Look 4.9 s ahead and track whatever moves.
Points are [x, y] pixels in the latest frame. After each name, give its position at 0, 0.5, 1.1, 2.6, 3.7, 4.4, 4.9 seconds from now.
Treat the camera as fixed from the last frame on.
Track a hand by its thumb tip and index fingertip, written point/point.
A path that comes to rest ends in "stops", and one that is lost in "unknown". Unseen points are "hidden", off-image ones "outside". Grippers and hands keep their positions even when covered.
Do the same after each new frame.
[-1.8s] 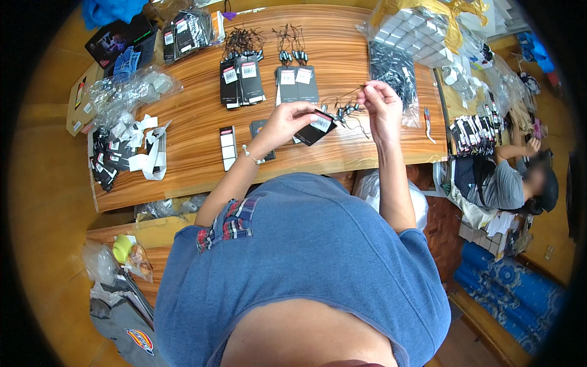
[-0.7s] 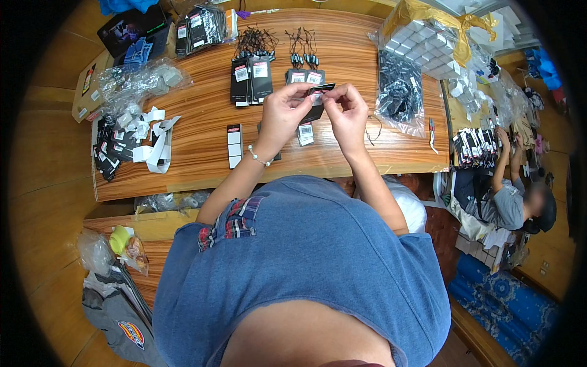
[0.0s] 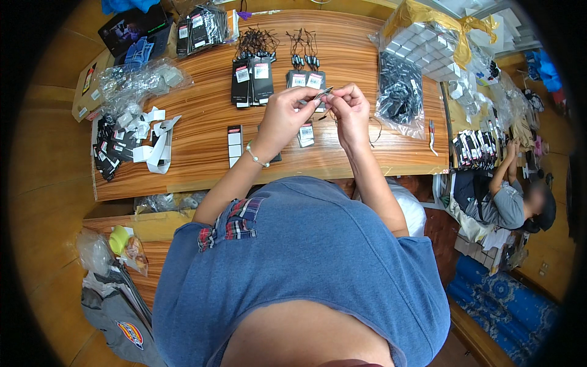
black hang tag with barcode label: [319, 95] [323, 97] [314, 102] [272, 112] hidden [270, 139] [270, 134]
black cord with plastic seal: [323, 116] [320, 122] [316, 129] [273, 93] hidden [283, 124] [290, 105]
narrow tag with white panels: [235, 146] [235, 146] [235, 146] [237, 147] [264, 117] [240, 111] [239, 117]
left hand: [317, 101]/[318, 92] [316, 105]/[321, 95] [307, 104]/[315, 96] [235, 143]/[232, 122] [266, 124]/[266, 112] [263, 125]/[269, 118] [256, 126]/[269, 121]
right hand: [330, 94]/[336, 94] [332, 100]/[336, 97] [323, 100]/[327, 92] [288, 89]/[287, 83] [278, 112]/[282, 108] [283, 110]/[279, 107] [310, 80]/[304, 81]

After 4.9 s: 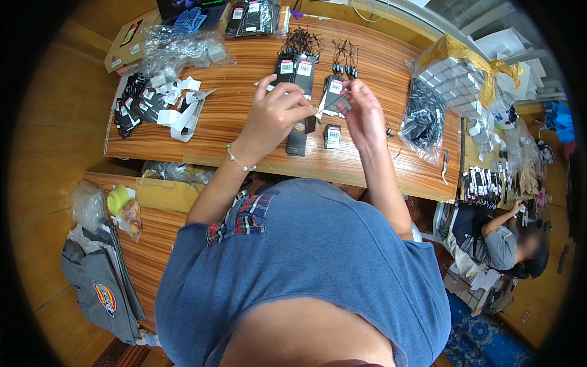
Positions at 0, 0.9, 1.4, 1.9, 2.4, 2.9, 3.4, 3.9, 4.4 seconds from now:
black hang tag with barcode label: [310, 123] [316, 110] [325, 104] [325, 116] [318, 117] [328, 118] [321, 120] [312, 128] [315, 130]
black cord with plastic seal: [333, 102] [341, 99] [342, 84] [330, 88] [328, 91] [328, 92] [330, 93] [322, 105] [324, 107]
narrow tag with white panels: [288, 98] [337, 103] hidden hidden hidden hidden hidden hidden hidden
left hand: [300, 112]/[313, 111] [278, 93]/[292, 98] [326, 94]/[332, 85] [326, 93]/[332, 79] [324, 96]/[328, 84] [324, 98]/[328, 85] [325, 99]/[331, 88] [318, 107]/[323, 101] [323, 112]/[330, 106]
right hand: [355, 85]/[350, 84] [393, 70]/[389, 67] [368, 77]/[366, 68] [341, 96]/[349, 84] [340, 102]/[349, 87] [342, 99]/[352, 87] [339, 101]/[349, 87] [330, 112]/[337, 105] [329, 112]/[334, 104]

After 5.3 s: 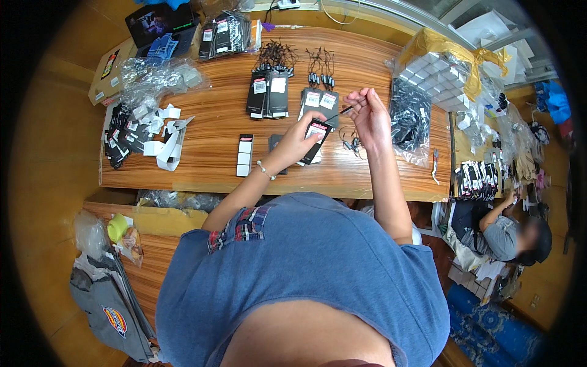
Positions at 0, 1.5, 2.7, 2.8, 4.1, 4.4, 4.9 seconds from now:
black hang tag with barcode label: [314, 140] [314, 100] [310, 106] stops
black cord with plastic seal: [345, 110] [313, 75] stops
black hang tag with logo: [276, 147] [276, 147] [276, 147] [276, 147] [310, 171] [319, 161] [324, 157]
small barcode tag: [313, 150] [313, 150] [313, 150] [312, 150] [317, 155] [320, 156] [325, 153]
left hand: [320, 134]/[323, 117] [316, 111]/[304, 91] [279, 155]/[278, 132] [279, 156]/[278, 133] [309, 160]/[311, 147] [313, 154]/[316, 144] [315, 149]/[318, 144]
right hand: [373, 89]/[362, 92] [314, 42]/[311, 49] [316, 148]/[316, 136] [316, 151]/[316, 138] [314, 162]/[321, 155] [361, 155]/[362, 154] [374, 138]/[372, 135]

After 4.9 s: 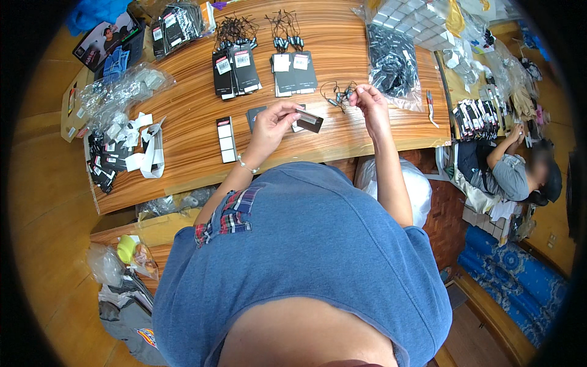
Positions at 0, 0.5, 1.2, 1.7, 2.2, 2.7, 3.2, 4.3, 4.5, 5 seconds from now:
black hang tag with logo: [308, 121] [315, 128] [311, 131] [308, 116] [295, 88] [298, 91] [299, 85] [289, 103] [288, 103] [282, 93]
small barcode tag: [308, 117] [316, 120] [311, 111] [307, 104] [294, 84] [295, 88] hidden [291, 100] [288, 101] [276, 113]
black cord with plastic seal: [347, 95] [336, 101] [326, 88] [332, 79] [324, 102] [317, 124] [305, 122] hidden hidden hidden
left hand: [297, 115]/[299, 109] [310, 113]/[314, 105] [307, 107]/[311, 104] [299, 96]/[301, 87] [288, 84]/[283, 69] [291, 86]/[289, 74] [292, 91]/[295, 80] [288, 95]/[292, 87] [284, 97]/[287, 89] [272, 99]/[277, 92]
right hand: [360, 90]/[356, 87] [354, 98]/[351, 91] [350, 66]/[341, 65] [385, 49]/[378, 49] [305, 86]/[307, 89] [306, 84]/[307, 89] [311, 83]/[307, 89] [305, 92]/[308, 89] [301, 95]/[303, 92] [293, 90]/[288, 91]

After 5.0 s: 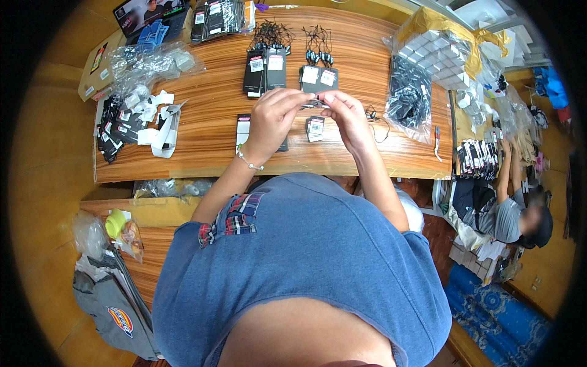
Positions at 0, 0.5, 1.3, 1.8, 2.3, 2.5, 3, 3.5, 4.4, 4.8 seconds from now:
black hang tag with logo: [314, 100] [301, 130] hidden hidden [278, 135] [286, 139] [280, 124] [301, 118] [282, 122] [276, 117]
small barcode tag: [310, 115] [299, 124] hidden hidden hidden hidden hidden [293, 107] hidden hidden
black cord with plastic seal: hidden [298, 113] [281, 126] [301, 127] [302, 113] [303, 107] [305, 94] [307, 78] [286, 91] [283, 95]
narrow tag with white panels: [243, 132] [248, 128] [257, 121] [281, 100] [287, 104] [261, 100] [254, 98] [269, 127] hidden hidden
left hand: [304, 104]/[310, 98] [278, 118]/[273, 93] [254, 111]/[251, 99] [280, 106]/[282, 93] [285, 110]/[290, 99] [278, 112]/[286, 103] [275, 111]/[285, 108] [274, 104]/[273, 104] [280, 99]/[274, 92] [279, 103]/[276, 92]
right hand: [323, 100]/[318, 100] [335, 75]/[330, 77] [283, 106]/[285, 98] [296, 97]/[303, 92] [301, 99]/[305, 93] [299, 100]/[294, 92] [333, 72]/[327, 75] [351, 57]/[346, 57] [312, 84]/[312, 73] [299, 95]/[303, 82]

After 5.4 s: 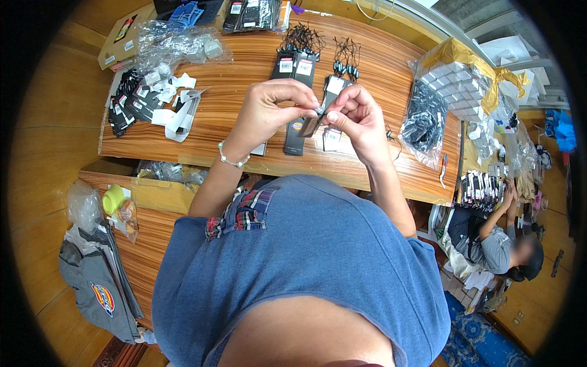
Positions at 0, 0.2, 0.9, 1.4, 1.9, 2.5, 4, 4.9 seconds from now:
black hang tag with logo: [310, 127] [298, 130] [299, 140] [295, 136] [296, 139] [281, 127] [200, 139] [200, 138]
black cord with plastic seal: [320, 112] [318, 115] [318, 122] [316, 115] [319, 124] [289, 108] [232, 113] [234, 113]
left hand: [311, 113]/[313, 107] [310, 119]/[312, 111] [311, 125]/[312, 120] [307, 120]/[308, 111] [310, 125]/[312, 121] [285, 111]/[285, 100] [235, 114]/[237, 110] [236, 115]/[237, 111]
right hand: [329, 113]/[337, 103] [326, 115]/[331, 105] [324, 122]/[326, 115] [328, 116]/[324, 110] [326, 124]/[328, 119] [306, 107]/[298, 101] [274, 125]/[271, 125] [266, 129]/[264, 127]

